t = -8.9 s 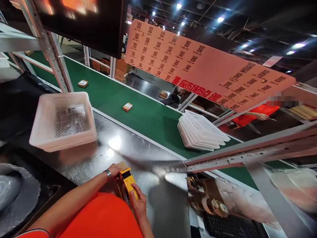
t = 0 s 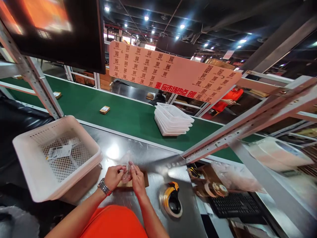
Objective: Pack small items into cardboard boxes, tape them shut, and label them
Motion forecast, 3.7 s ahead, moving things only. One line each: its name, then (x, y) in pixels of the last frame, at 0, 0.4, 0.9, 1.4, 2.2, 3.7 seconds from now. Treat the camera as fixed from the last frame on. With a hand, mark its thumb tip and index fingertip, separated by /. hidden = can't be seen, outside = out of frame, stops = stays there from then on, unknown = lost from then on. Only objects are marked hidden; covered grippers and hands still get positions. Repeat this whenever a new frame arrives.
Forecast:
clear bubble wrap pouch: (126, 168) (128, 171) (134, 171) (138, 173) (132, 184) (130, 188)
small thin dark item: (126, 173) (129, 173) (135, 173) (131, 165) hidden hidden
left hand: (127, 169)/(127, 173) (125, 168)/(125, 168) (121, 162)/(119, 162) (131, 171)/(127, 175) (124, 183)/(124, 182) (125, 189)/(129, 184)
right hand: (131, 165)/(126, 166) (134, 167)/(128, 167) (142, 163)/(138, 165) (147, 167)/(145, 170) (137, 183)/(137, 186) (134, 193)/(132, 191)

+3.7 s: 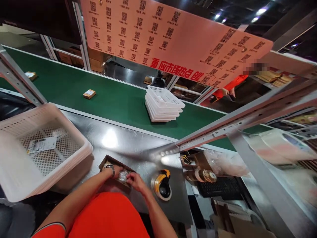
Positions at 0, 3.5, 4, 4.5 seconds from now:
small brown cardboard box: (117, 173) (115, 195) (116, 201) (116, 189)
yellow tape dispenser: (162, 185) (129, 182) (128, 185) (127, 188)
left hand: (118, 178)/(123, 172) (117, 165)/(115, 162) (128, 165)/(123, 174) (114, 160)/(114, 165)
right hand: (127, 181)/(125, 179) (135, 175)/(133, 172) unknown

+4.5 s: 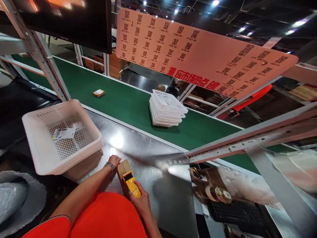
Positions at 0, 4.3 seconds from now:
yellow tape dispenser: (132, 186) (141, 184)
left hand: (121, 158)/(120, 163) (116, 179)/(123, 160)
right hand: (129, 191)/(132, 180) (148, 199)/(143, 189)

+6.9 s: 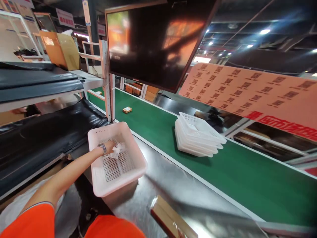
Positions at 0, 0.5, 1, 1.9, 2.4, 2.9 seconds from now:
small brown cardboard box: hidden hidden (174, 214) (180, 225) stops
white shipping label: (114, 152) (112, 150) (120, 140) outside outside outside
left hand: (115, 152)/(117, 148) (105, 155)/(109, 148) (118, 144)/(114, 147) outside outside outside

